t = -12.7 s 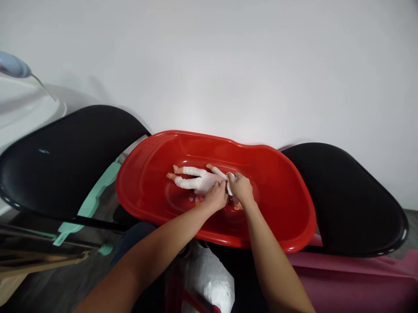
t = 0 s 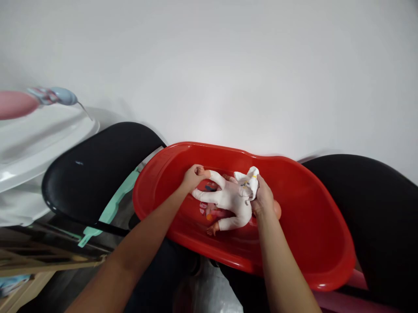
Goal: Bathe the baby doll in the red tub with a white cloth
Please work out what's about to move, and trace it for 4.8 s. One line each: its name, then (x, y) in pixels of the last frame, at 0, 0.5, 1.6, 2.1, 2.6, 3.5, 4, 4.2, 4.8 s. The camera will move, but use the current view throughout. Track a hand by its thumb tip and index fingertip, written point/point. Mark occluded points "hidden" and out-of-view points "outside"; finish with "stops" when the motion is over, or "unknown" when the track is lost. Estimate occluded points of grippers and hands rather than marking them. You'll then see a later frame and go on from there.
baby doll with white body: (230, 197) (232, 203) hidden (230, 204) (233, 202) (232, 204) stops
white cloth with yellow print: (248, 181) (232, 180) (231, 186) (236, 184) (249, 179) (242, 185) (232, 182) (237, 186) (240, 188)
left hand: (207, 175)/(204, 170) (232, 185)/(235, 182) unknown

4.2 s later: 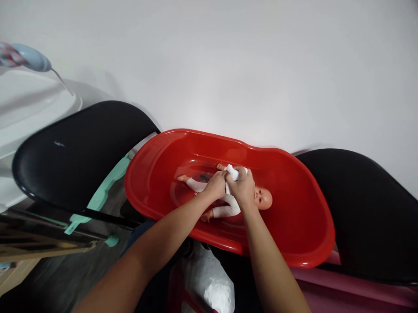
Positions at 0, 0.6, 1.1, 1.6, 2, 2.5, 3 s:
right hand: (228, 172)/(232, 169) (240, 166)/(239, 175) (243, 166)/(242, 173) unknown

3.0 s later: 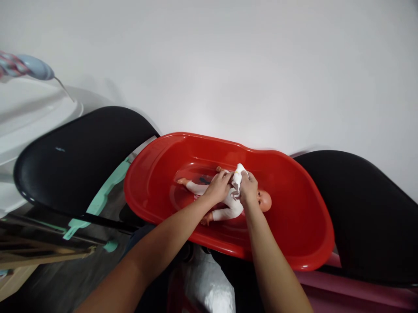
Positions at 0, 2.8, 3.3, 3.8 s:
white cloth with yellow print: (238, 178) (232, 177) (228, 182) (231, 187)
left hand: (228, 182)/(234, 174) (219, 178)/(216, 173) (230, 191)/(231, 177) (224, 192)/(229, 183)
right hand: (242, 170)/(239, 172) (237, 167)/(229, 169) (231, 172)/(227, 176) (229, 174)/(228, 181)

